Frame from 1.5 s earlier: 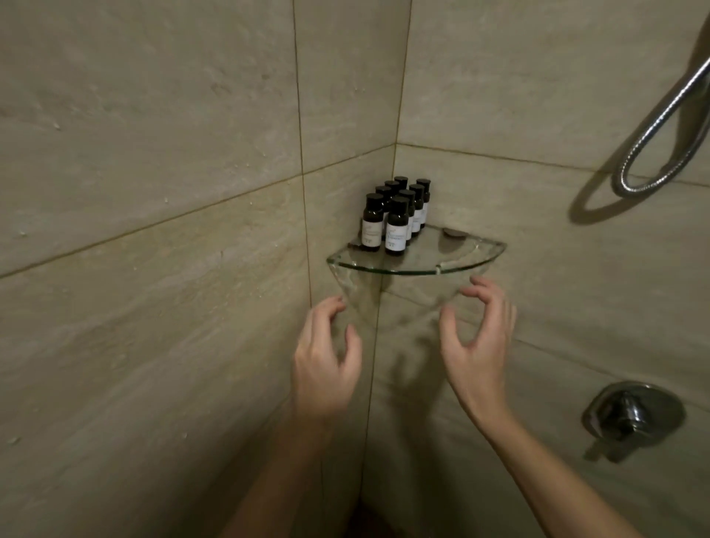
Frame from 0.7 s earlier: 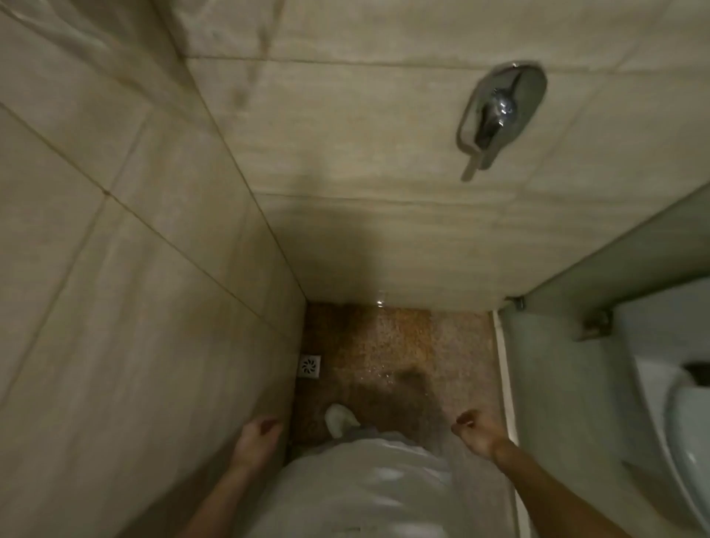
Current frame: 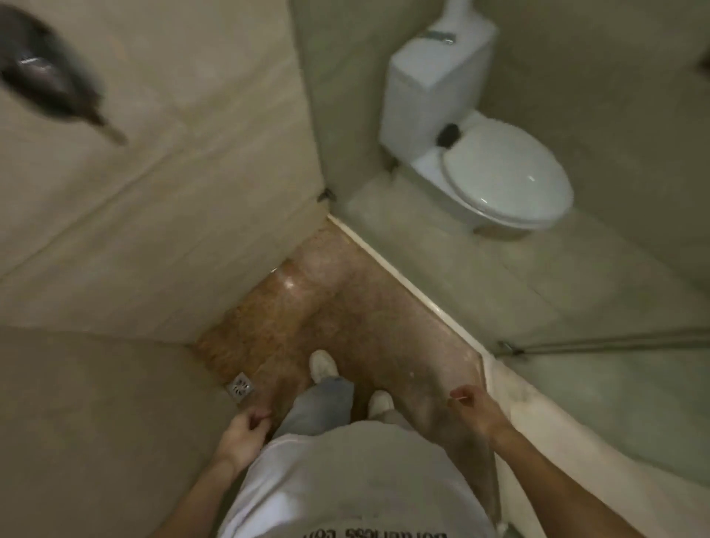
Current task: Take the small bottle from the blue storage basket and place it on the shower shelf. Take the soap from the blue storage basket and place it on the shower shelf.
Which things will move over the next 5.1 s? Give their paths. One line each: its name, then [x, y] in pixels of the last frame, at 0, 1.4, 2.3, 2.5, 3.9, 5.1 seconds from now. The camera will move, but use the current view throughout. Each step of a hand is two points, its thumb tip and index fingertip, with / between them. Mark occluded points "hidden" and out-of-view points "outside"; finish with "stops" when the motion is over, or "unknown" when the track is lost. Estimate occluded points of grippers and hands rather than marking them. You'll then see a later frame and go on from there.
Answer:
left hand: [266, 423]/[272, 421] [519, 380]/[526, 386] outside outside unknown
right hand: [449, 401]/[453, 397] outside outside outside unknown

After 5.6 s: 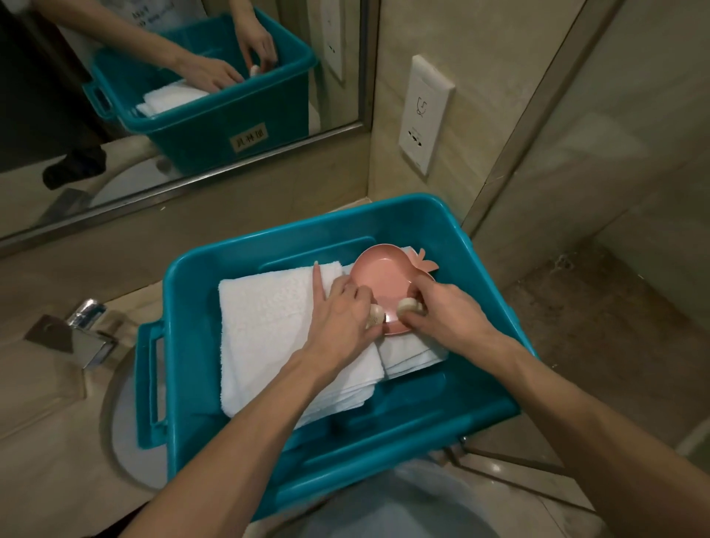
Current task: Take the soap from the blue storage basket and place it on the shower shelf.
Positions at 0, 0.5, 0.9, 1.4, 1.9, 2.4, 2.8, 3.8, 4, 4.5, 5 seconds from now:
small round white soap: [376, 316] [392, 326] [525, 399] outside outside outside outside outside outside outside outside
small round white soap: [408, 307] [438, 322] [572, 407] outside outside outside outside outside outside outside outside
left hand: [382, 321]/[366, 306] [391, 317]/[385, 313] [499, 380]/[495, 362] outside outside outside outside outside outside outside outside
right hand: [403, 310]/[414, 302] [430, 326]/[443, 319] [552, 387]/[548, 385] outside outside outside outside outside outside outside outside

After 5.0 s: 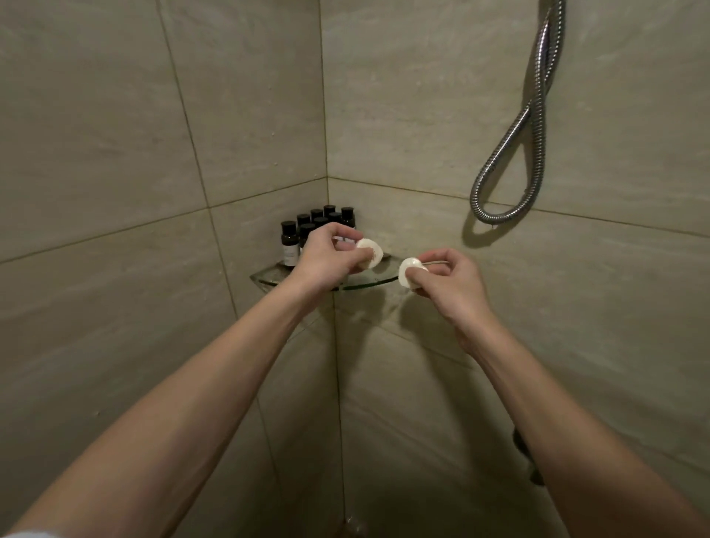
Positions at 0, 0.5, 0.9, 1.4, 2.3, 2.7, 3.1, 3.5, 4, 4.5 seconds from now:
small round white soap: [412, 273] [401, 259] [396, 261] [397, 263] [392, 257] [392, 257] hidden hidden hidden hidden
left hand: [371, 253]/[361, 240] [377, 249]/[377, 242] [374, 249]/[381, 250] [386, 255]/[375, 249] [396, 286]/[398, 276] outside/[382, 534] outside outside outside unknown
right hand: [410, 271]/[417, 262] [397, 255]/[399, 247] [393, 253]/[395, 249] [396, 258]/[398, 256] [414, 305]/[417, 314] [454, 536]/outside outside outside unknown

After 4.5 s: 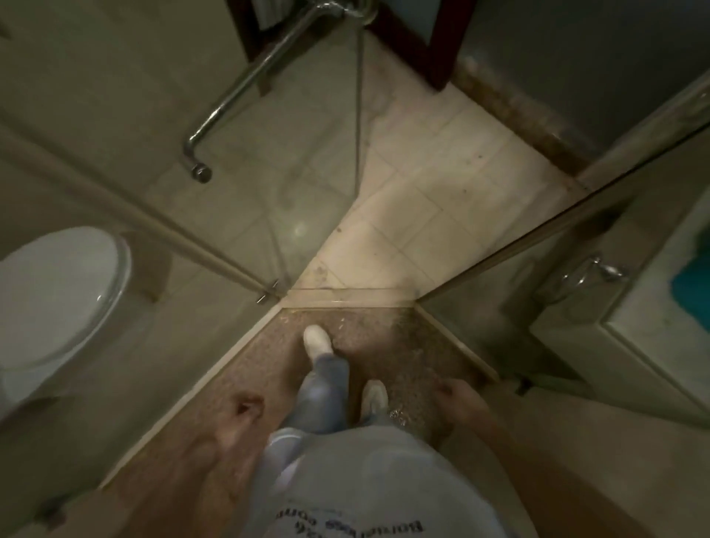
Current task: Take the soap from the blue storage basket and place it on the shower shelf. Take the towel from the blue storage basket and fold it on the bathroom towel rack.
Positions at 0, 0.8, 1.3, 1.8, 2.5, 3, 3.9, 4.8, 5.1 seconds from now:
left hand: [257, 413]/[261, 415] [340, 190]/[345, 189] [386, 146]/[382, 152] [478, 99]/[481, 104] outside outside outside outside outside
right hand: [435, 398]/[432, 402] [444, 260]/[438, 266] [489, 184]/[484, 189] [466, 236]/[467, 234] outside outside outside outside outside

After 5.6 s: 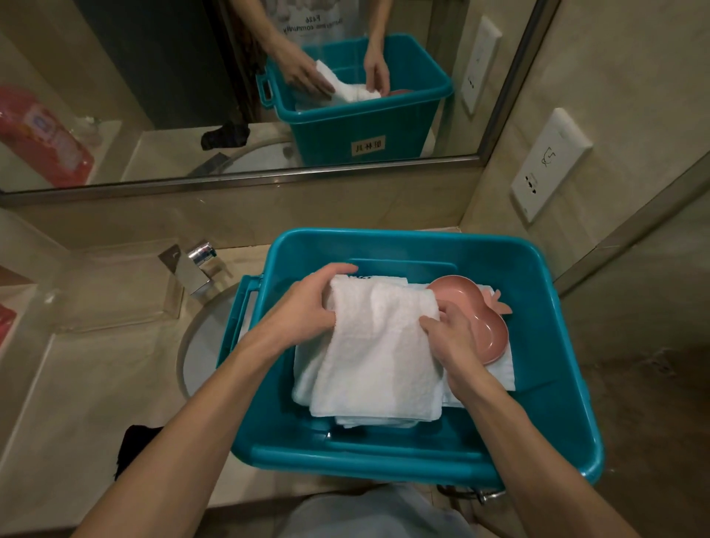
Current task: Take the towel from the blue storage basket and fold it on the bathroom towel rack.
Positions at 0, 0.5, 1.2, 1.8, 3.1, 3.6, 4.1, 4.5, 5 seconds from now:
folded white towel: [379, 347] [371, 347] [364, 342] [361, 341] [378, 339] [375, 334] [371, 330] [394, 298] outside
left hand: [353, 316]/[357, 269] [350, 326]/[352, 271] [338, 310]/[355, 280] [359, 318]/[369, 284] [337, 285]/[326, 275] [351, 284]/[357, 295] [360, 265]/[364, 282] [336, 227]/[364, 248] [498, 464]/[487, 474]
right hand: [427, 318]/[426, 306] [383, 305]/[407, 282] [374, 335]/[379, 295] [361, 325]/[376, 300] [423, 307]/[432, 297] [413, 300]/[421, 302] [420, 296]/[421, 301] [471, 288]/[465, 305] outside

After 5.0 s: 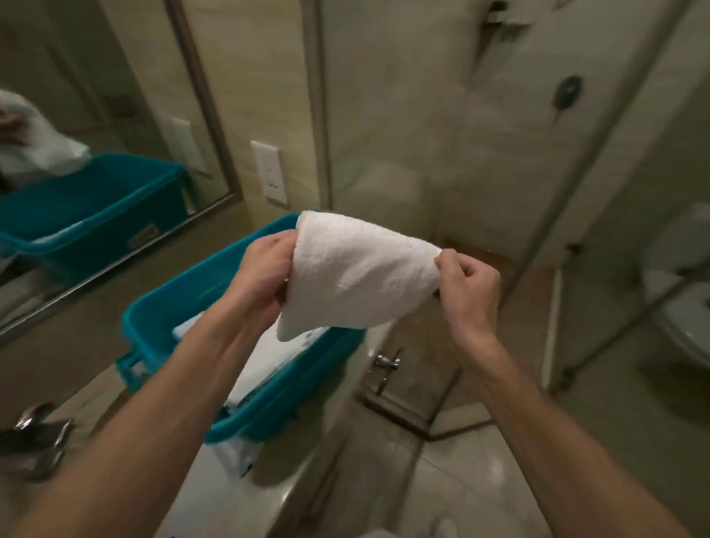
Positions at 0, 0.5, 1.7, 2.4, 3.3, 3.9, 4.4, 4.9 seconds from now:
folded white towel: [355, 272] outside outside outside outside outside outside outside
left hand: [314, 238]/[320, 252] outside outside outside outside outside outside outside
right hand: [442, 256]/[452, 285] outside unknown

